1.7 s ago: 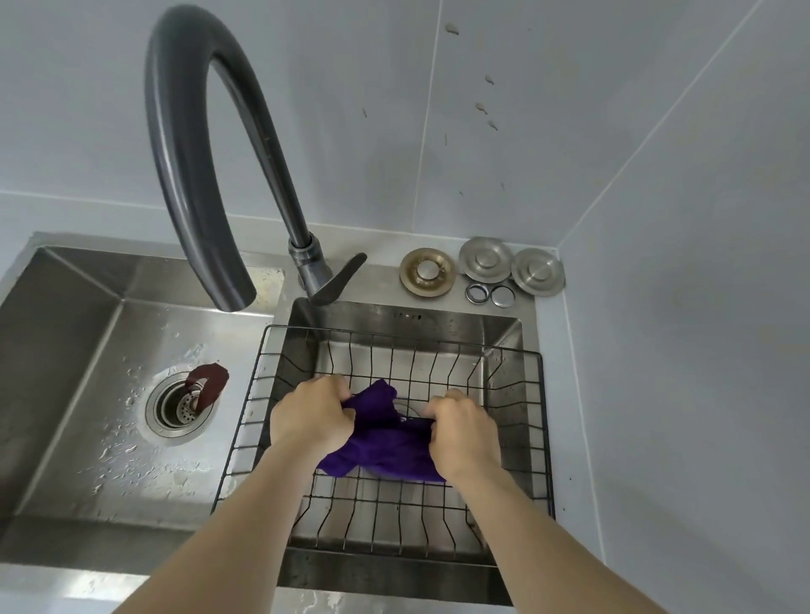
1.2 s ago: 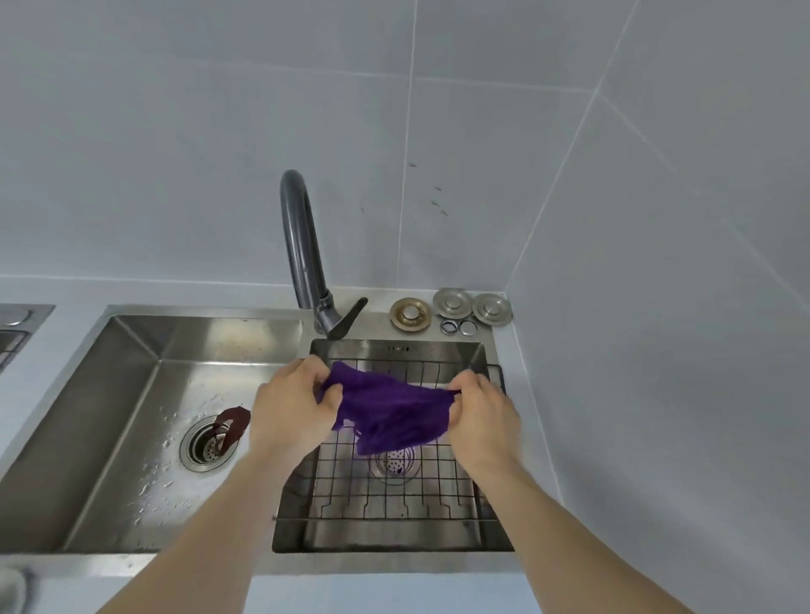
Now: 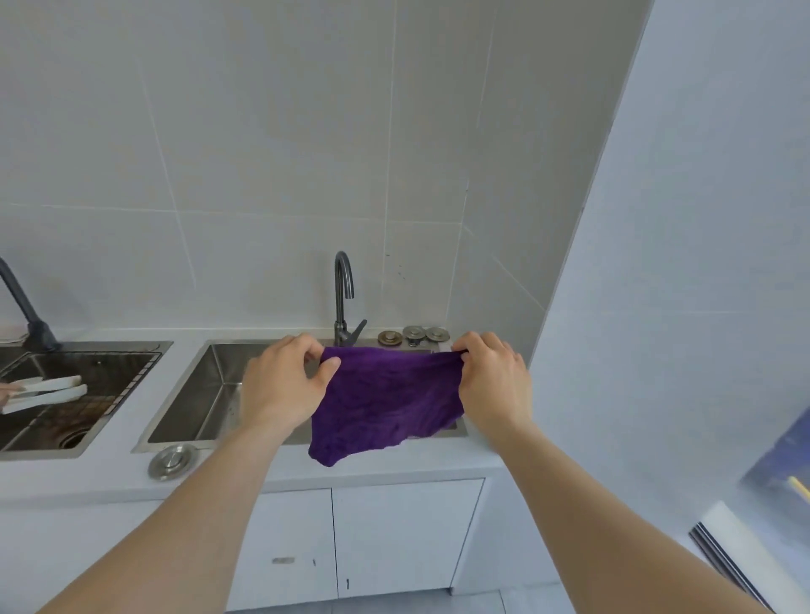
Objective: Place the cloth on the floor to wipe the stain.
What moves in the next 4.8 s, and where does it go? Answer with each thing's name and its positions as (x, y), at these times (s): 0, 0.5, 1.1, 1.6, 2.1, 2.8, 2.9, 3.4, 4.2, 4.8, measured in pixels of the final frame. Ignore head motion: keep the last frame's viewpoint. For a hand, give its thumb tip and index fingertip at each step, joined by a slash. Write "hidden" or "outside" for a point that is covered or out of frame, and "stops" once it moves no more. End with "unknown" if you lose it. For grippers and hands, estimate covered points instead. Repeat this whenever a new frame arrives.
purple cloth: (383, 400) (447, 558) outside outside outside outside outside outside outside outside
left hand: (336, 354)/(324, 362) (385, 507)/(372, 516) outside outside outside outside outside outside stops
right hand: (479, 361)/(458, 349) (541, 507)/(515, 486) outside outside outside outside outside outside outside outside

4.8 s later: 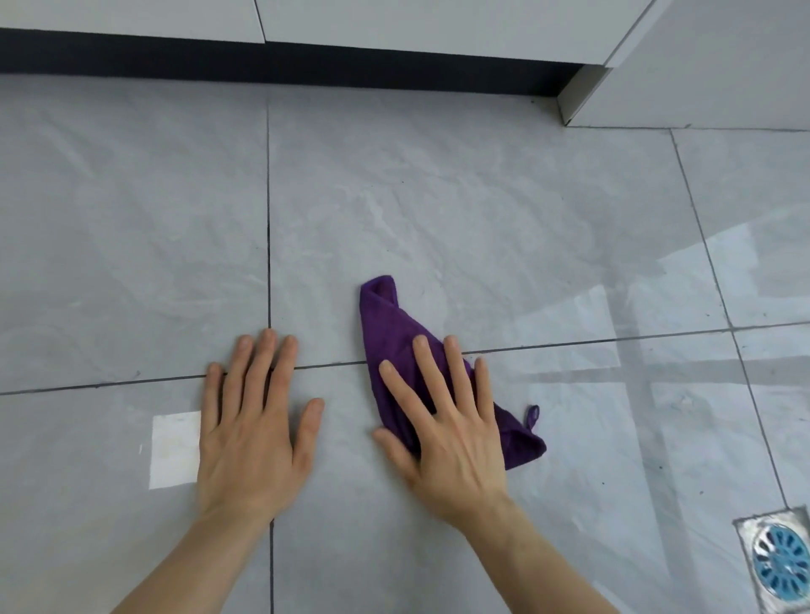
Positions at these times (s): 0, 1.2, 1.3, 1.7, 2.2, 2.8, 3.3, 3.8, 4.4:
purple cloth: (433, 382) (504, 346) (508, 363) (412, 461) (501, 492) (569, 378) (492, 374) (410, 493) (448, 320)
right hand: (381, 424)/(391, 362) (475, 351)/(493, 315) (475, 369)/(491, 332) (397, 496)/(376, 455) (484, 399)/(500, 441) (558, 351)/(581, 321) (458, 349)/(466, 316) (350, 505)/(348, 454) (409, 299)/(408, 268)

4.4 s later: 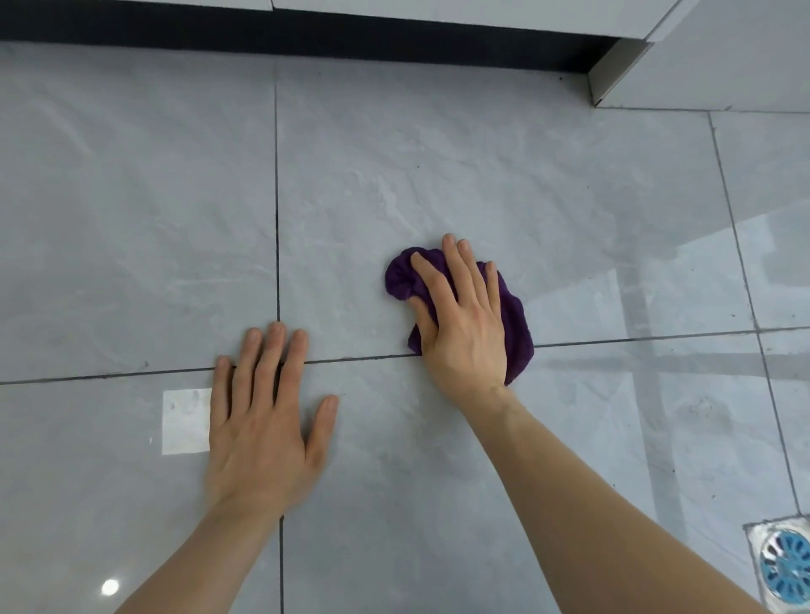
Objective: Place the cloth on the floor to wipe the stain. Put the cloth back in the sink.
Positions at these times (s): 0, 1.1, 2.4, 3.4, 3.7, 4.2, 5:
purple cloth: (462, 315) (433, 436) (449, 521) hidden hidden hidden hidden
left hand: (324, 395)/(287, 333) (322, 394)/(289, 332) (434, 546)/(434, 497) unknown
right hand: (421, 291)/(422, 259) (374, 430)/(400, 395) (472, 537)/(463, 513) unknown

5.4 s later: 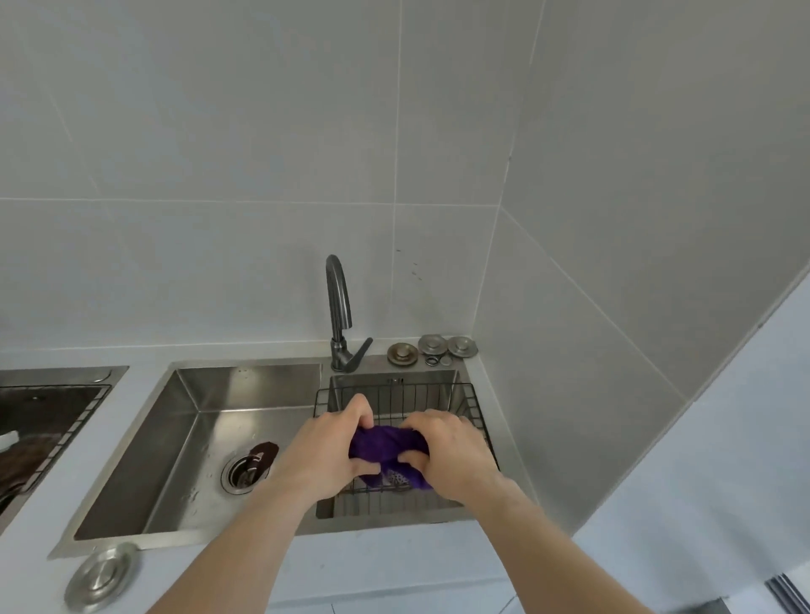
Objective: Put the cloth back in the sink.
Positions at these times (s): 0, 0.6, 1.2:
purple cloth: (387, 453) (397, 413) (394, 432)
left hand: (379, 472)/(370, 431) (392, 421)/(383, 396) (381, 439)/(381, 421)
right hand: (397, 453)/(397, 432) (406, 414)/(402, 399) (411, 443)/(404, 416)

